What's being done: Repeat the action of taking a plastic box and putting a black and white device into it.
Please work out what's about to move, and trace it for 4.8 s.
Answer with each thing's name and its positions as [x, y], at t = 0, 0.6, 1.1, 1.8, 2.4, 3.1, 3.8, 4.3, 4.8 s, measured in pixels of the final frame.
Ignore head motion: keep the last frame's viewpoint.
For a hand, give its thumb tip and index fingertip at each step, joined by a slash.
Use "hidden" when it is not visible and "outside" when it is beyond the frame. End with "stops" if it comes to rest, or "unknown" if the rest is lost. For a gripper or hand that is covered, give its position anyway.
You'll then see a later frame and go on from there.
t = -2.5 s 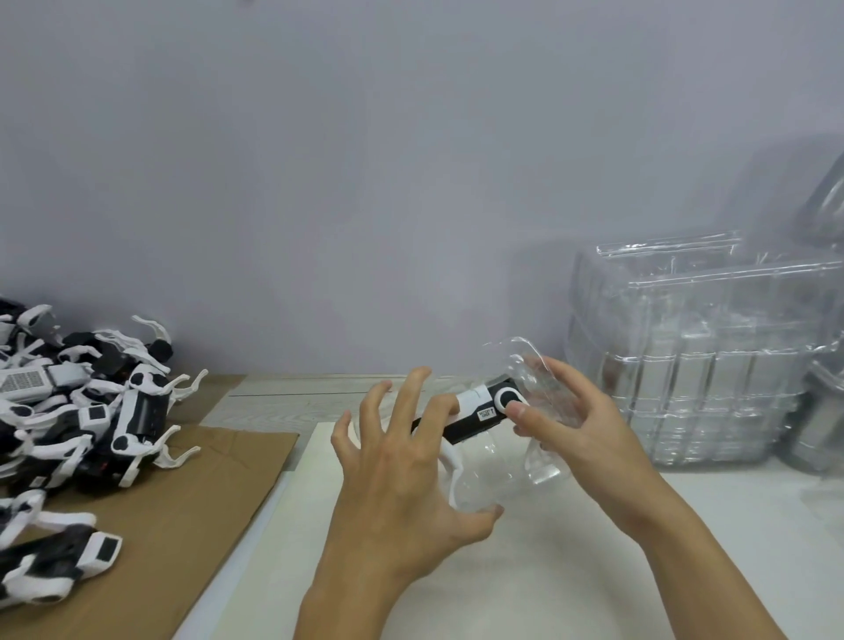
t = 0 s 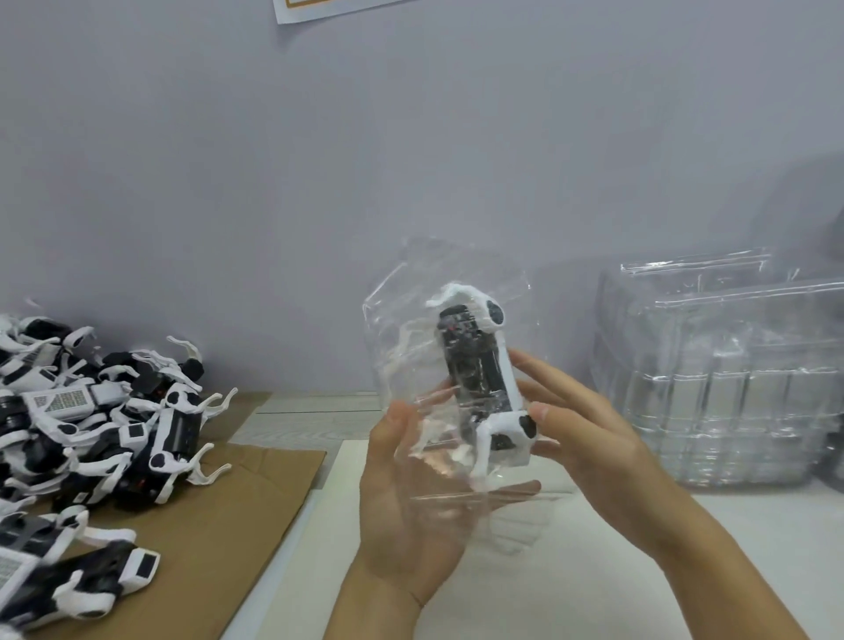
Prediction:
clear plastic tray: [455, 389] [472, 419] [638, 563] [603, 575] outside [801, 549] stops
black and white robot dog: [477, 376] [450, 422] [584, 518] [577, 550] [742, 532] [805, 525] stops
clear plastic tray: [732, 288] [732, 288] [732, 288] [732, 288] [732, 288] [732, 288] [767, 304] [768, 301] [715, 181]
left hand: [427, 392]/[473, 373] [483, 501]/[454, 410] [661, 609]/[582, 419] [506, 500]/[486, 495] [595, 508]/[623, 495] [673, 521]/[717, 495] [713, 286]/[714, 299] [693, 273]/[701, 287] [631, 180]/[641, 193]
right hand: [527, 417]/[499, 354] [613, 420]/[563, 348] [565, 382]/[532, 315] [566, 472]/[544, 472] [596, 389]/[570, 388] [720, 383]/[696, 377] [718, 365]/[705, 379] [713, 364]/[708, 365] [721, 370]/[705, 375]

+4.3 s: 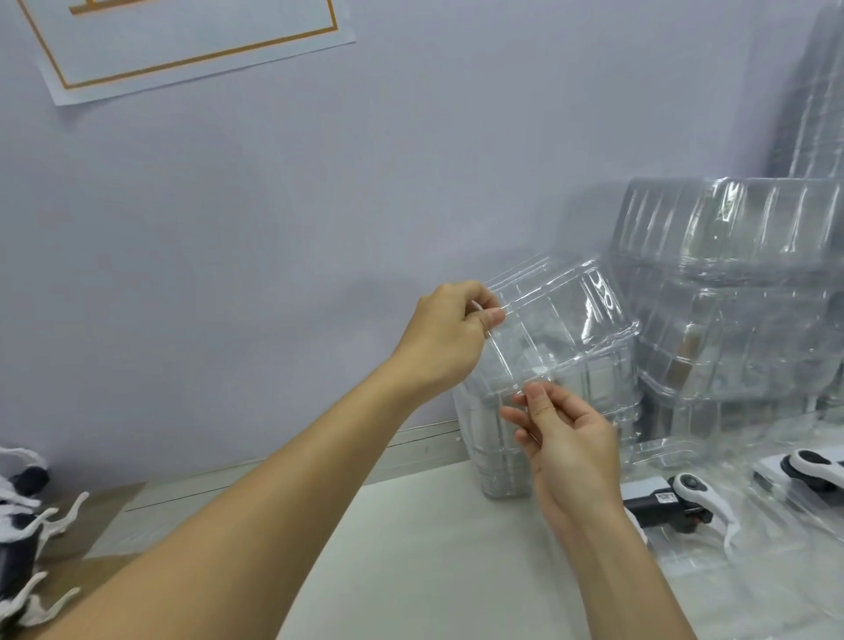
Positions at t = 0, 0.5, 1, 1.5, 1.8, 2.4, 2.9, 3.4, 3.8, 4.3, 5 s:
clear plastic tray: [554, 323] [484, 230] [264, 411] [316, 512] [318, 501] [318, 506] [318, 532] [339, 580] outside stops
black and white robot dog: [13, 561] [13, 561] [13, 561] [13, 561] [13, 561] [81, 537] [129, 548] [172, 502] [198, 551] [228, 551] [251, 511]
left hand: [493, 307]/[499, 320] [418, 235]/[427, 247] [250, 429]/[247, 429] [313, 529]/[322, 514] [199, 488]/[204, 479] [72, 547]/[76, 516] [128, 536]/[112, 527] [162, 467]/[112, 475] [172, 525]/[140, 530] [195, 532]/[171, 545] [221, 501]/[209, 491]
right hand: [526, 384]/[521, 386] [533, 388]/[523, 395] [492, 416]/[481, 461] [398, 476]/[403, 495] [410, 464]/[407, 489] [416, 463]/[415, 491] [416, 476]/[416, 502] [436, 520]/[454, 476] [419, 506]/[429, 450] [419, 508]/[419, 452] [426, 497]/[421, 454]

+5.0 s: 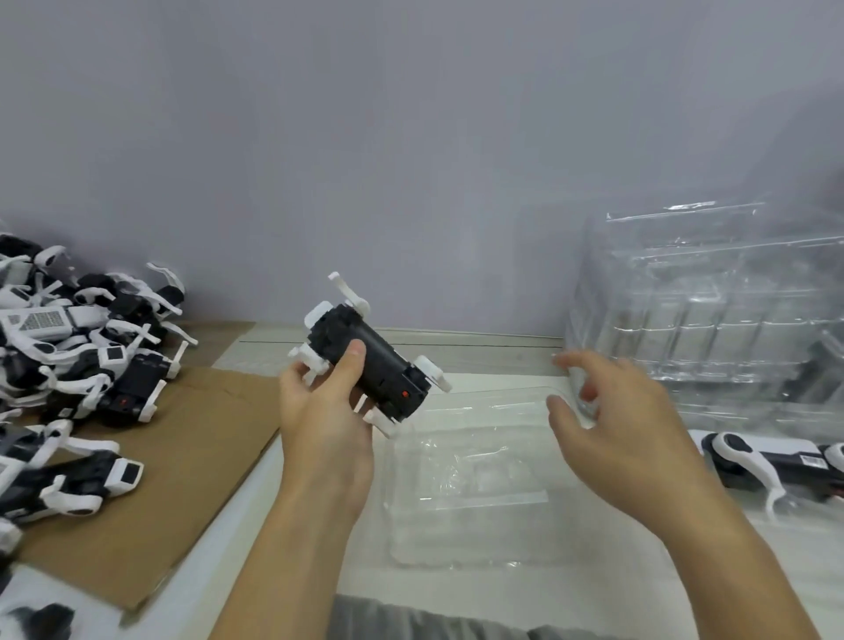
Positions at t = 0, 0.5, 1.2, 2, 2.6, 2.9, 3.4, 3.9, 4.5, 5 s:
black and white robot dog: [369, 363] [435, 364] [478, 384] [476, 421] [476, 432] [463, 432] [471, 435] [474, 439] [486, 433] [487, 431]
left hand: [360, 343]/[344, 334] [454, 372]/[397, 300] [410, 407]/[425, 394] [408, 402]/[424, 384] stops
right hand: [549, 392]/[547, 352] [448, 379]/[428, 346] [492, 395]/[481, 363] [490, 425]/[469, 399] [490, 431]/[473, 411] [480, 432]/[474, 424] [489, 435]/[474, 399] [491, 440]/[476, 400] [509, 428]/[500, 404] [528, 411]/[534, 401]

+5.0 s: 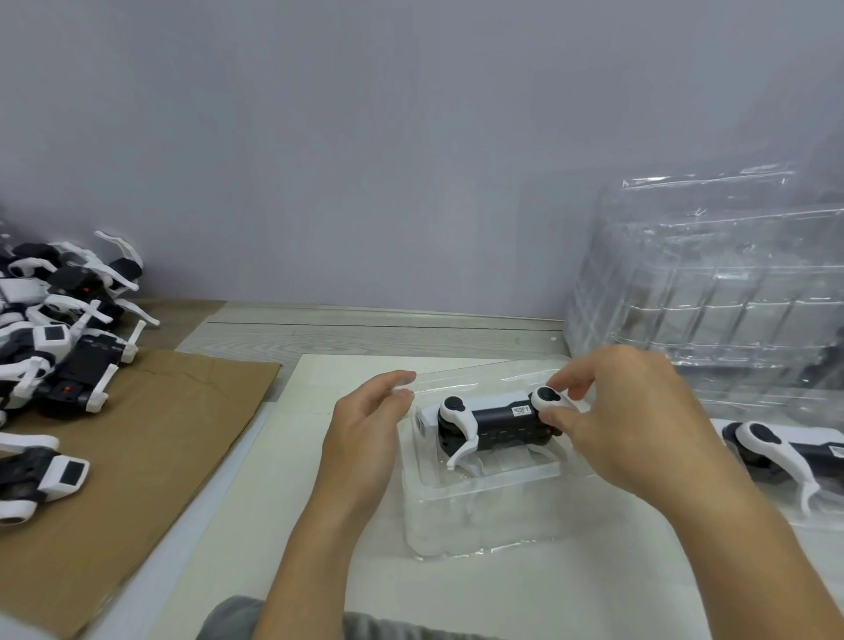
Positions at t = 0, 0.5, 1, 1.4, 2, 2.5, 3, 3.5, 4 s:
clear plastic tray: [494, 465] [499, 460] [502, 461] [501, 459] [493, 456] [487, 458] [485, 450] [478, 452] [479, 447]
black and white robot dog: [493, 422] [497, 419] [492, 419] [485, 417] [494, 417] [492, 417] [489, 416] [483, 421] [476, 429]
left hand: [406, 390]/[422, 371] [407, 390]/[423, 370] [406, 389]/[421, 371] [406, 383]/[418, 362] [419, 366]/[431, 352] [474, 423]/[460, 397] [445, 381]/[393, 349] [481, 404]/[469, 348] [511, 512]/[492, 395]
right hand: [535, 399]/[542, 388] [557, 403]/[552, 393] [451, 437]/[450, 405] [441, 429]/[448, 395] [539, 387]/[537, 381] [529, 387]/[540, 394] [537, 376]/[558, 339] [524, 381]/[549, 360] [511, 380]/[535, 361]

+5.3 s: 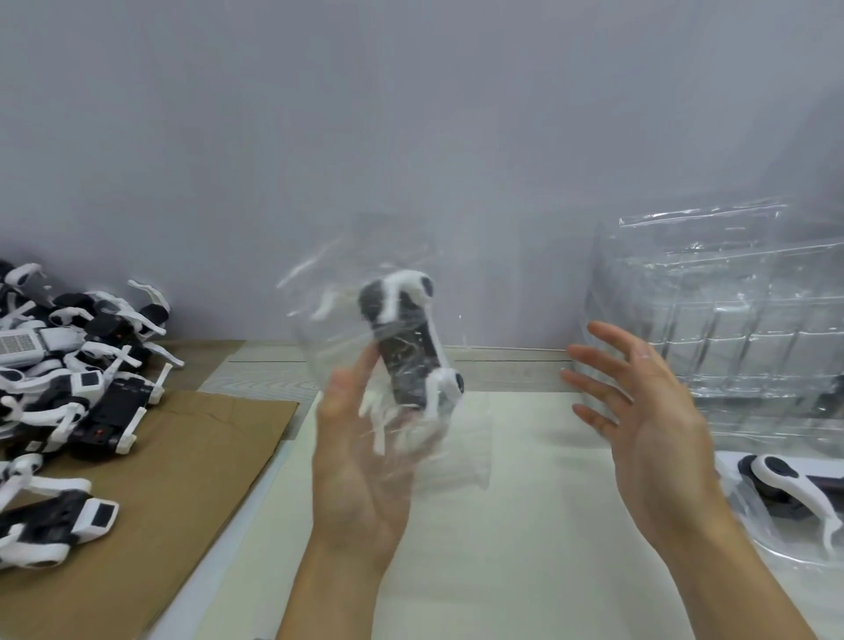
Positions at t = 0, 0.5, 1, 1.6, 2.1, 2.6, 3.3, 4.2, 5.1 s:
clear plastic tray: [389, 356] [385, 356] [381, 355] [542, 483] [520, 496] [571, 512] [649, 526] outside outside
black and white robot dog: [409, 346] [409, 347] [409, 348] [528, 461] [517, 463] [562, 475] [635, 481] outside outside
right hand: [633, 347]/[589, 325] [624, 353]/[580, 334] [608, 348]/[565, 337] [606, 338]/[583, 323] [563, 408]/[529, 376] [556, 383]/[522, 350] [555, 371]/[523, 347] [609, 366]/[556, 335] unknown

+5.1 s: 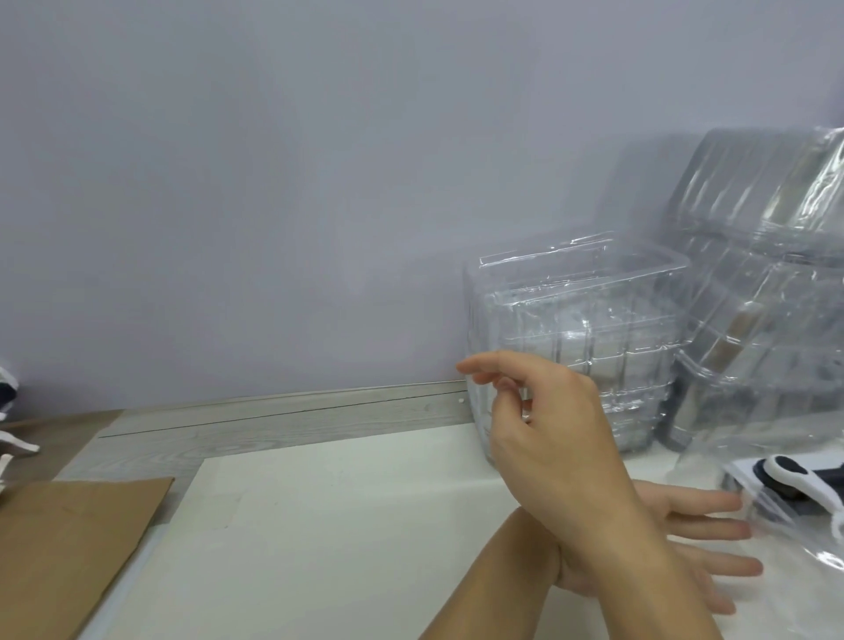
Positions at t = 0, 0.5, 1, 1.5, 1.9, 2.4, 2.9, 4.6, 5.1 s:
clear plastic tray: [763, 522] [807, 506] [807, 506] [807, 506] [807, 506] hidden hidden hidden hidden
black and white robot dog: [775, 491] [835, 484] [835, 484] [835, 484] [835, 484] hidden hidden hidden hidden
clear plastic tray: [578, 273] [578, 273] [578, 273] [580, 280] [588, 183] [295, 423] [360, 512] hidden hidden

